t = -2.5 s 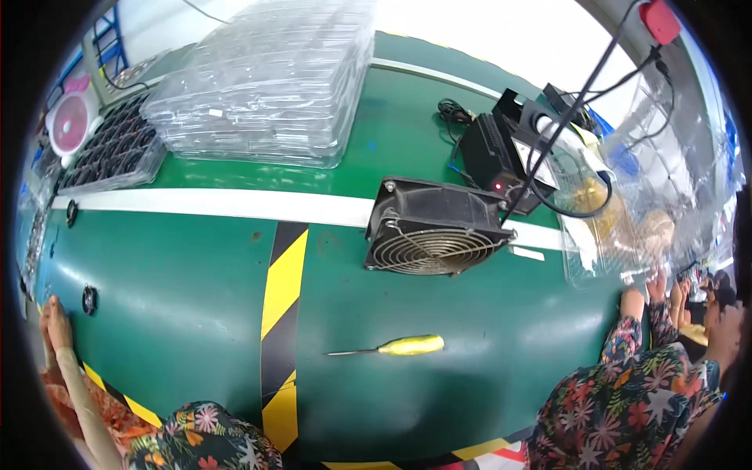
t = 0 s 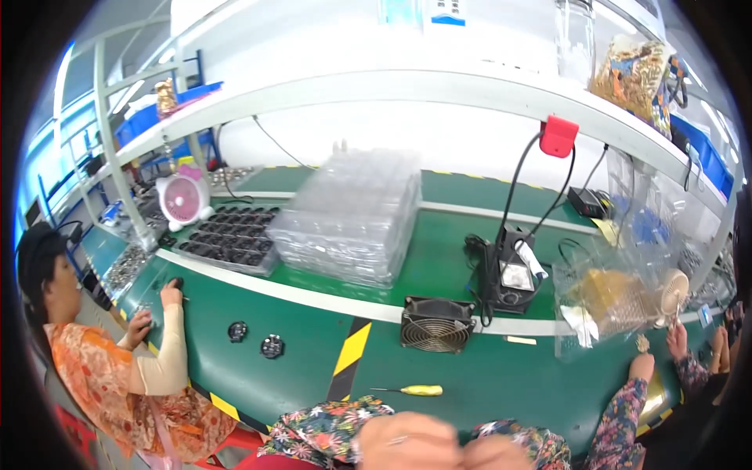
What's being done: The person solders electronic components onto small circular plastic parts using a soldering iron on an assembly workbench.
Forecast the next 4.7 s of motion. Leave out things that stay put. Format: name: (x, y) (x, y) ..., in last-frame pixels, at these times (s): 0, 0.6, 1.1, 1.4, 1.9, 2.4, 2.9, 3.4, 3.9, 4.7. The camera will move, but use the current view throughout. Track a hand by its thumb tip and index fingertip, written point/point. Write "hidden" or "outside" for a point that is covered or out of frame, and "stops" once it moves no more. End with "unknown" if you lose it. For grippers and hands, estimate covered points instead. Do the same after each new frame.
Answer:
yellow-handled screwdriver: (414, 390) (414, 390) (414, 390) (414, 390) (414, 390) (414, 390) (414, 390) (414, 390) (414, 390) (398, 383)
left hand: outside (470, 403)/(482, 388) (452, 389)/(474, 380) (434, 390)/(456, 381) (442, 393)/(458, 382) (445, 393)/(453, 384) (453, 401)/(459, 392) (452, 401)/(458, 390) (448, 394)/(457, 384) (444, 386)/(449, 379)
right hand: (610, 469)/(620, 469) (435, 426)/(447, 429) (397, 437)/(408, 433) (393, 445)/(400, 438) (403, 439)/(410, 435) (402, 439)/(408, 435) (411, 441)/(413, 435) (410, 441)/(418, 436) (406, 435)/(415, 431) (420, 442)/(420, 435)

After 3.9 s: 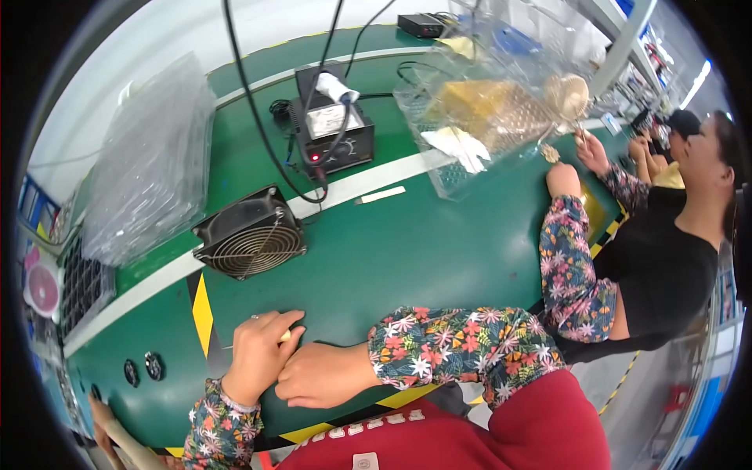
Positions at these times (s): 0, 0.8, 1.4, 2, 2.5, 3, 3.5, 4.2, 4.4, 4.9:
yellow-handled screwdriver: (280, 337) (262, 345) (228, 326) (233, 332) (246, 338) (254, 336) (243, 334) (220, 346) (217, 374) (172, 369)
left hand: (305, 333)/(303, 318) (295, 327)/(294, 316) (252, 315)/(247, 305) (254, 325)/(248, 313) (266, 324)/(259, 311) (266, 325)/(260, 314) (261, 319)/(253, 310) (232, 330)/(228, 329) (219, 356)/(215, 353) (174, 365)/(165, 364)
right hand: (302, 403)/(307, 393) (319, 403)/(312, 396) outside/(309, 465) (591, 439)/(577, 440) (454, 355)/(405, 343) (521, 463)/outside (558, 430)/(540, 445) outside outside outside

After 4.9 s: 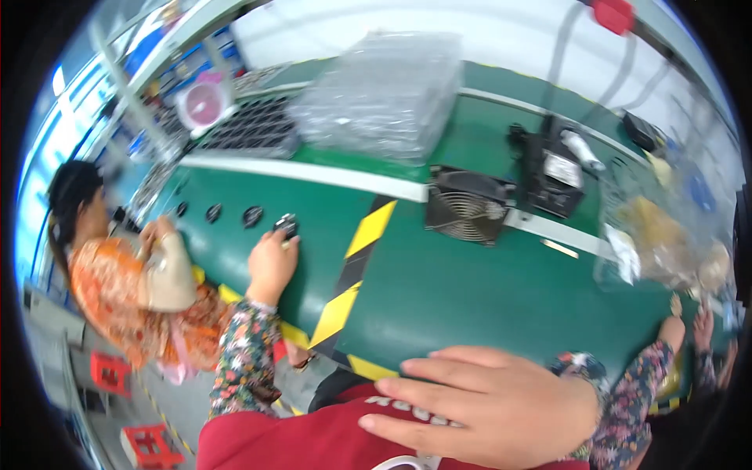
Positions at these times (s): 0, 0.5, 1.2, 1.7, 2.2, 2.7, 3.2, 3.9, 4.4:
yellow-handled screwdriver: (280, 247) (339, 282) (383, 293) (384, 292) (387, 293) (415, 277) (418, 280) (407, 287) (406, 285)
white-handled soldering iron: (577, 147) (577, 147) (584, 145) (575, 268) (540, 267) (533, 282) (527, 286) (527, 292) (521, 290)
round black plastic part: (286, 228) (373, 265) (434, 292) (438, 288) (444, 287) stops
left hand: (292, 244)/(283, 237) (375, 288)/(375, 270) (426, 314)/(432, 297) (429, 308)/(437, 292) (435, 310)/(445, 293) (437, 291)/(433, 281) (441, 295)/(433, 285) (445, 288)/(429, 290) (439, 279)/(430, 288)
right hand: (436, 450)/(382, 434) (551, 263)/(547, 251) (579, 150)/(585, 142) (610, 259)/(591, 261) (557, 262)/(551, 268) (518, 283)/(522, 287) (503, 287)/(507, 291) (492, 287)/(501, 293) (491, 288)/(500, 294)

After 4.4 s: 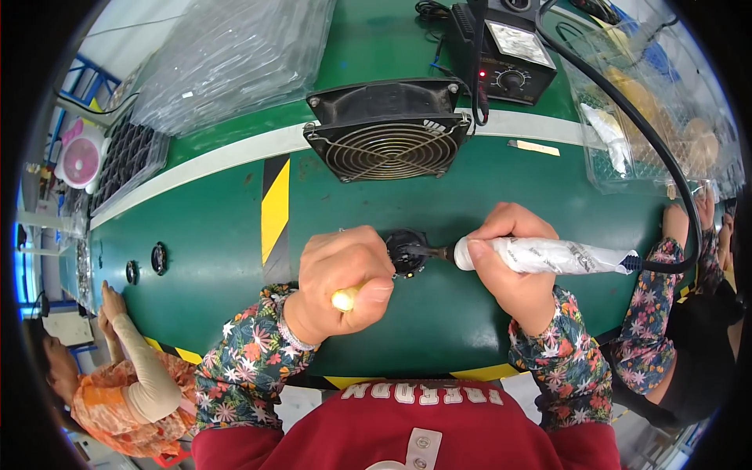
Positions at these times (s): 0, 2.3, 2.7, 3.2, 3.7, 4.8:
white-handled soldering iron: (523, 255) (516, 287) (521, 283) (527, 268) stops
left hand: (391, 280)/(383, 279) (404, 280)/(379, 282) (407, 275)/(384, 280) (401, 269)/(381, 278) (396, 269)/(382, 276) (403, 263)/(378, 273)
right hand: (471, 244)/(486, 249) (463, 275)/(475, 268) (464, 270)/(477, 265) (478, 257)/(492, 254) stops

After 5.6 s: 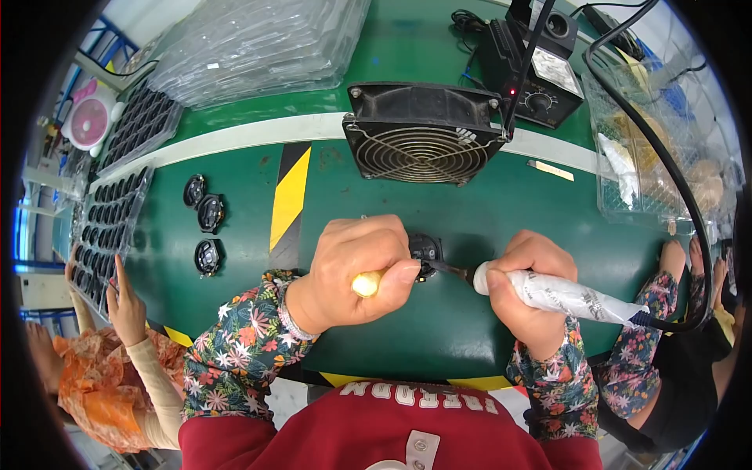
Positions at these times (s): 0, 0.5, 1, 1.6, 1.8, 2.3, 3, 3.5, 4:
yellow-handled screwdriver: (369, 282) (367, 281) (367, 282) (353, 290) (329, 296) (367, 270) (213, 250) (301, 265) (365, 313)
white-handled soldering iron: (538, 289) (532, 287) (529, 295) (533, 292) (549, 279) (558, 249) (558, 237) (544, 237) (566, 255)
round black plastic part: (422, 256) (422, 256) (422, 256) (422, 256) (422, 256) (441, 251) (654, 313) (654, 313) hidden
round black plastic part: (210, 213) (210, 213) (210, 213) (210, 213) (210, 213) (210, 213) (209, 215) (352, 222) (426, 253)
left hand: (426, 266)/(394, 272) (424, 265)/(396, 272) (423, 265)/(395, 272) (409, 274)/(396, 276) (385, 267)/(385, 260) (422, 276)/(435, 258) (250, 213)/(236, 215) (351, 247)/(348, 236) (426, 291)/(424, 271)
right hand: (492, 276)/(504, 275) (485, 275)/(496, 273) (479, 285)/(492, 279) (484, 279)/(496, 275) (502, 260)/(512, 262) (519, 238)/(537, 222) (598, 217)/(563, 218) (555, 215)/(543, 219) (539, 234)/(544, 236)

